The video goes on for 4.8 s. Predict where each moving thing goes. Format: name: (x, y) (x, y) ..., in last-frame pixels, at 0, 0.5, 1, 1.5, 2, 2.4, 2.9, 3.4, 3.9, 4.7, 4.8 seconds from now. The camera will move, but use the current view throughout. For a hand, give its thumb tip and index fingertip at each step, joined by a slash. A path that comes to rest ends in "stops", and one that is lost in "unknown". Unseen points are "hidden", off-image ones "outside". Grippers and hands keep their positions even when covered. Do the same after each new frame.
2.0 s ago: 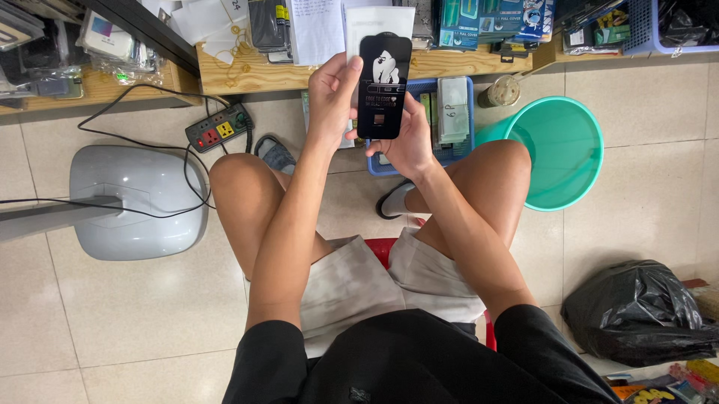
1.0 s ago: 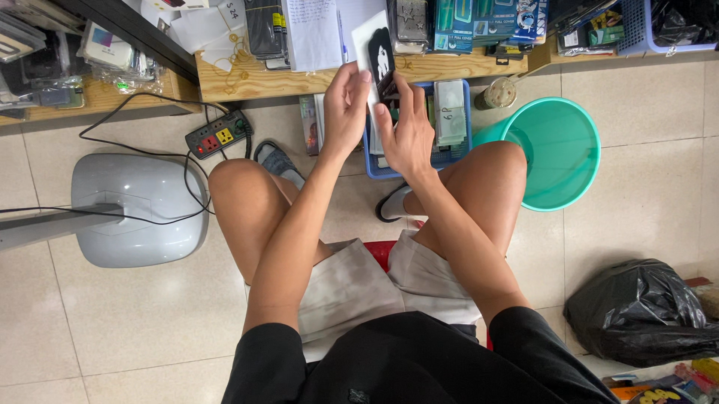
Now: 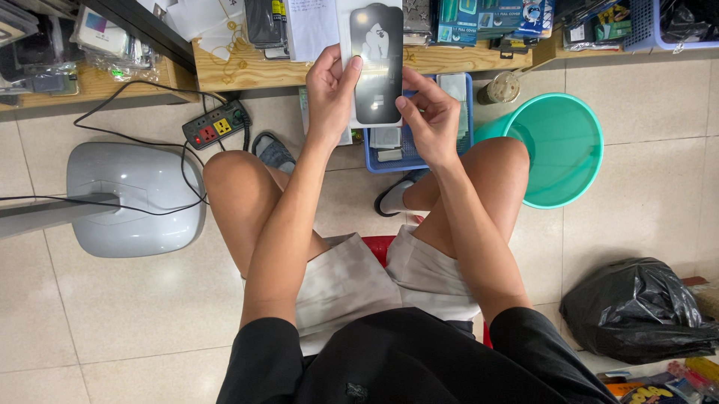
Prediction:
black screen protector with gorilla logo: (377, 64) (378, 63) (379, 62) (380, 64) (403, 78) (430, 77) (410, 96) (424, 78) (443, 74) (446, 87) (446, 88)
white translucent sleeve: (348, 54) (348, 50) (350, 49) (349, 50) (372, 75) (372, 83) (334, 63) (369, 64) (381, 74) (383, 67) (381, 68)
left hand: (358, 59)/(361, 48) (358, 58)/(361, 48) (361, 58)/(361, 49) (361, 60)/(361, 51) (389, 84)/(373, 58) (373, 68)/(367, 89) (320, 45)/(286, 23) (321, 43)/(336, 49) (345, 71)/(332, 68) (350, 65)/(348, 64) (352, 62)/(349, 56)
right hand: (399, 99)/(406, 70) (398, 99)/(406, 71) (398, 98)/(407, 72) (398, 97)/(406, 73) (378, 103)/(423, 54) (421, 92)/(417, 63) (402, 104)/(387, 88) (411, 96)/(403, 73) (428, 86)/(424, 60) (439, 82)/(428, 56) (439, 82)/(428, 56)

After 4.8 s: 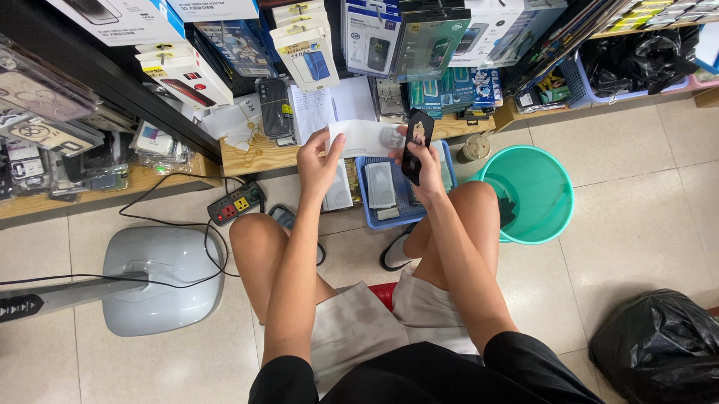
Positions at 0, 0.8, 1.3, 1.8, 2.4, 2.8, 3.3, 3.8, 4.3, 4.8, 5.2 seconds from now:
black screen protector with gorilla logo: (417, 147) (420, 143) (424, 142) (413, 153) (387, 163) (428, 139) (440, 133) (428, 137) (420, 140) (409, 140) (402, 144)
white translucent sleeve: (365, 138) (365, 139) (364, 139) (342, 135) (300, 136) (357, 159) (387, 162) (383, 163) (377, 161) (384, 154) (379, 147)
left hand: (342, 137)/(340, 133) (347, 139)/(345, 141) (335, 134)/(333, 135) (311, 126)/(314, 117) (275, 128)/(286, 116) (360, 143)/(362, 157) (392, 172)/(395, 174) (393, 175)/(374, 186) (394, 178)/(366, 185) (397, 179)/(368, 184) (387, 168)/(377, 181)
right hand: (410, 143)/(400, 127) (415, 139)/(405, 123) (419, 134)/(410, 124) (414, 143)/(395, 134) (383, 157)/(365, 153) (458, 130)/(413, 116) (471, 125)/(426, 112) (456, 126)/(418, 122) (446, 123)/(409, 125) (440, 127)/(388, 131) (443, 128)/(418, 102)

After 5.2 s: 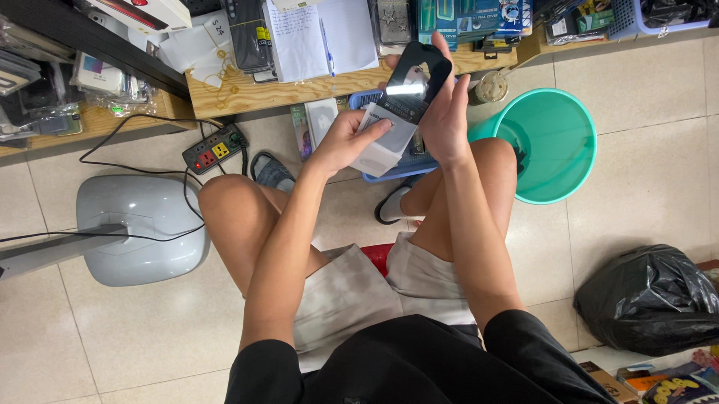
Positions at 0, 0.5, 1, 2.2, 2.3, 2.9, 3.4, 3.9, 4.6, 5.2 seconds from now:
black screen protector with gorilla logo: (409, 94) (371, 135) hidden hidden hidden hidden hidden hidden hidden hidden
white translucent sleeve: (382, 141) (365, 151) (359, 145) (345, 101) (346, 100) (387, 141) (375, 120) (378, 132) stops
white translucent sleeve: (321, 120) (321, 120) (321, 120) (321, 120) (321, 120) (321, 120) (321, 120) (321, 120) (342, 113) (342, 107)
left hand: (388, 123)/(375, 140) (383, 110)/(374, 128) (378, 104)/(376, 105) (319, 88)/(333, 83) (317, 81)/(332, 73) (315, 90)/(321, 92) (307, 94)/(302, 91) (300, 89)/(296, 87) (316, 73)/(311, 67) (356, 87)/(336, 71)
right hand: (466, 76)/(433, 34) (408, 96)/(375, 98) (378, 123)/(379, 105) (345, 142)/(355, 115) (348, 138)/(359, 115) (381, 161)/(395, 157) (361, 133)/(371, 124) (341, 141)/(346, 139) (350, 125)/(351, 127) (360, 159)/(361, 137)

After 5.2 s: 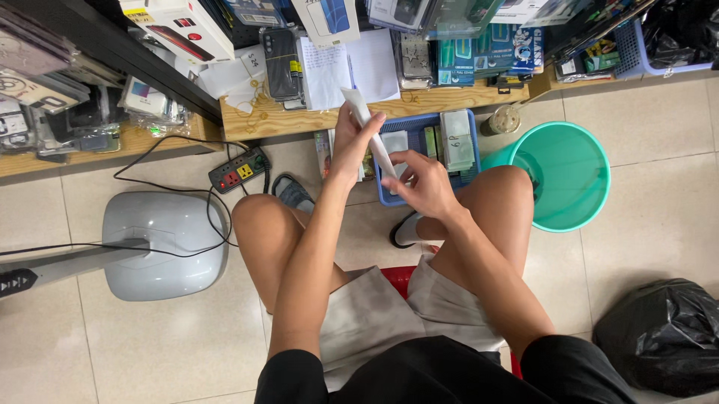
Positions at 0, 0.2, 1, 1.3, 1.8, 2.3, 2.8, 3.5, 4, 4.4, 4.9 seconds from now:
white translucent sleeve: (370, 132) (371, 135) (386, 127) (373, 135) (376, 136) (381, 135) (383, 135) (380, 132) (396, 143) (400, 151) (397, 138)
black screen protector with gorilla logo: hidden hidden hidden hidden hidden hidden hidden (417, 119) (430, 117) (442, 121) (479, 116)
left hand: (384, 115)/(364, 100) (380, 110)/(365, 94) (398, 150)/(376, 109) (378, 151)/(377, 112) (371, 148)/(382, 115) (365, 145)/(376, 117) (363, 143)/(376, 116) (374, 144)/(373, 111) (400, 159)/(394, 126) (403, 167)/(402, 135) (403, 150)/(389, 123)
right hand: (386, 180)/(388, 160) (382, 177)/(384, 165) (437, 116)/(423, 104) (413, 128)/(405, 125) (413, 132)/(407, 132) (408, 131)/(398, 131) (404, 136)/(401, 136) (442, 126)/(439, 107) (420, 140)/(430, 97) (451, 136)/(444, 89) (522, 113)/(478, 72)

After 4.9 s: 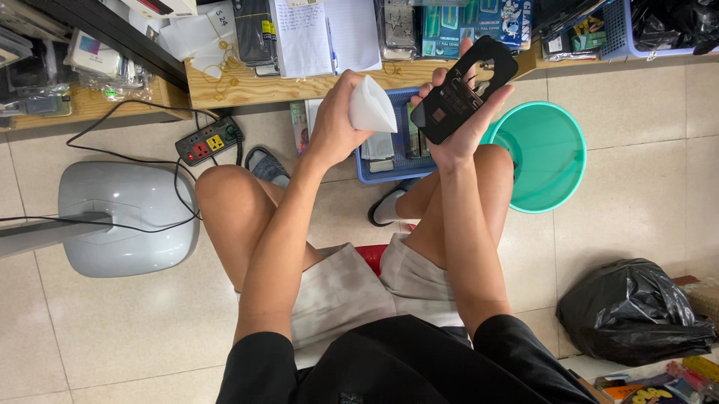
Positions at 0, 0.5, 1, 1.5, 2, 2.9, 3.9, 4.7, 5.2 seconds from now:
white translucent sleeve: (371, 107) (355, 103) (347, 87) (329, 77) (328, 78) (337, 88) (331, 78) (351, 73) (340, 91)
black screen protector with gorilla logo: (463, 90) (429, 100) (377, 112) (363, 102) (364, 103) (368, 103) (367, 100) (371, 86) (361, 84)
left hand: (382, 123)/(368, 94) (354, 83)/(347, 85) (354, 76)/(349, 103) (333, 67)/(325, 97) (334, 67)/(324, 99) (342, 71)/(346, 95) (334, 65)/(343, 84) (357, 85)/(369, 91) (345, 65)/(358, 70)
right hand: (507, 88)/(465, 41) (455, 92)/(423, 89) (401, 98)/(360, 98) (389, 104)/(345, 116) (388, 104)/(343, 110) (390, 104)/(350, 116) (395, 99)/(349, 116) (362, 113)/(389, 76) (384, 102)/(385, 77)

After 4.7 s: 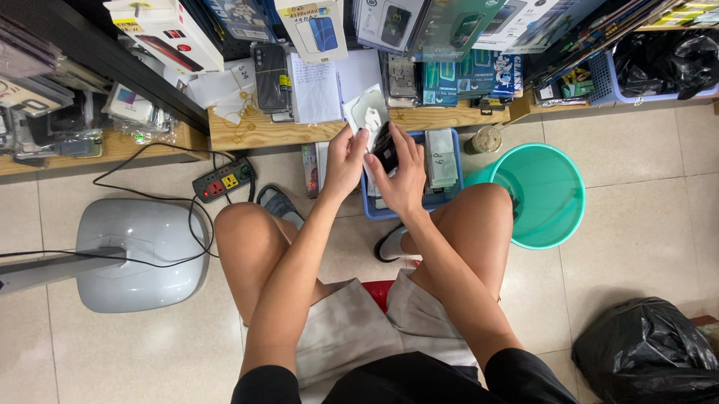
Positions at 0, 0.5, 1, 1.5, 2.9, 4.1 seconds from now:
white translucent sleeve: (357, 121) (347, 137) (342, 133) (345, 129) (359, 119) (372, 122)
black screen protector with gorilla logo: (375, 132) (367, 131) (365, 131) (367, 131) (407, 139) (426, 130)
left hand: (363, 131)/(374, 137) (352, 115)/(364, 120) (347, 122)/(359, 123) (350, 121)/(361, 124) (327, 113)/(309, 92) (316, 115)/(329, 124)
right hand: (368, 156)/(392, 123) (388, 146)/(388, 125) (385, 153)/(389, 132) (386, 151)/(390, 131) (400, 152)/(397, 132) (415, 150)/(416, 121)

